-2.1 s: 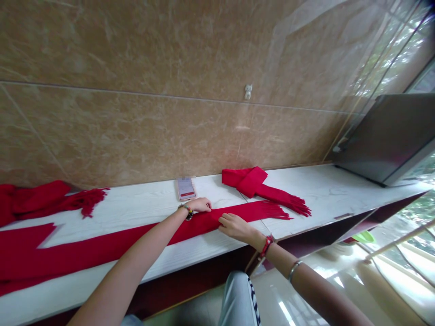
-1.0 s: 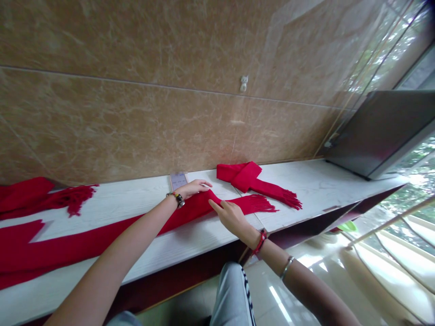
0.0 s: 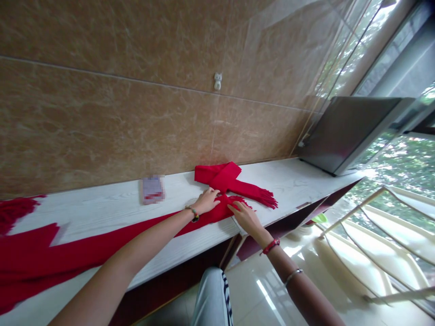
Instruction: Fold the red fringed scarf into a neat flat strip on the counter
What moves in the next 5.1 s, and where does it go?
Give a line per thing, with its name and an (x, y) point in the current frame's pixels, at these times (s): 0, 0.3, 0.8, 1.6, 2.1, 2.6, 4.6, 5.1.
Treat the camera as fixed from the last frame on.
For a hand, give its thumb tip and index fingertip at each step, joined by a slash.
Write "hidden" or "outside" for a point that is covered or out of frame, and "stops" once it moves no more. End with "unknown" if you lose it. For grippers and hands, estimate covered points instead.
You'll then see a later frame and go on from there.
long red fringed scarf: (126, 237) (123, 238) (121, 244) (122, 244) (124, 241) (123, 242) (115, 254) (86, 262)
left hand: (220, 202)/(221, 194) (207, 222)/(211, 210) (206, 225)/(209, 209) (204, 229)/(209, 219) (200, 221)/(210, 219) (206, 223)/(208, 224) unknown
right hand: (235, 212)/(227, 205) (235, 213)/(226, 208) (215, 207)/(213, 199) (217, 205)/(214, 199) (217, 204)/(214, 200) (220, 204)/(216, 201) (127, 265)/(119, 247) (61, 296)/(44, 287)

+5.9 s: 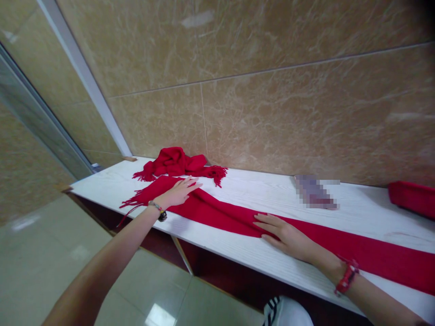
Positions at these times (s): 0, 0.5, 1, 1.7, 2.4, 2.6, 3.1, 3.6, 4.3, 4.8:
long red fringed scarf: (272, 228) (274, 227) (269, 226) (271, 228) (285, 230) (291, 230) (295, 231) (291, 229) (300, 228) (296, 230)
left hand: (185, 193)/(199, 184) (182, 198)/(187, 198) (194, 212)/(202, 212) (233, 224)/(239, 219) (268, 236)/(277, 226) (265, 241)/(279, 236) (308, 244)/(321, 235) (301, 242)/(320, 237) (315, 236)/(329, 231) (325, 229)/(326, 227)
right hand: (263, 236)/(252, 225) (270, 234)/(256, 228) (270, 238)/(256, 231) (272, 243)/(258, 236) (309, 261)/(288, 239) (332, 264)/(308, 241) (352, 251)/(334, 231) outside/(427, 244) (390, 274)/(367, 247) (353, 257)/(339, 251)

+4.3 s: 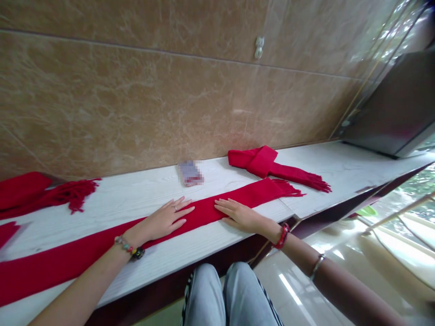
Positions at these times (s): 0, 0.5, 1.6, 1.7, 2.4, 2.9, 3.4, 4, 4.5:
long red fringed scarf: (173, 220) (169, 224) (167, 208) (178, 205) (193, 212) (194, 213) (193, 212) (186, 213) (186, 212)
left hand: (186, 219)/(196, 209) (191, 209)/(194, 206) (215, 164)/(213, 168) (231, 155)/(231, 158) (276, 184)/(270, 176) (255, 196)/(260, 195) (252, 196)/(258, 194) (241, 197)/(261, 191) (245, 197)/(258, 192)
right hand: (222, 219)/(214, 207) (203, 223)/(198, 222) (232, 179)/(224, 180) (251, 168)/(241, 168) (287, 187)/(276, 184) (288, 186)/(274, 181) (287, 185)/(273, 179) (291, 187)/(276, 183) (292, 187)/(278, 182)

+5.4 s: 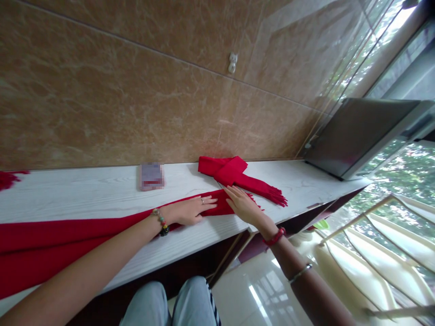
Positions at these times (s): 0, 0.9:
long red fringed scarf: (129, 224) (93, 236)
left hand: (202, 214)/(219, 208) (135, 243)/(150, 222)
right hand: (229, 201)/(224, 191) (201, 207)/(196, 197)

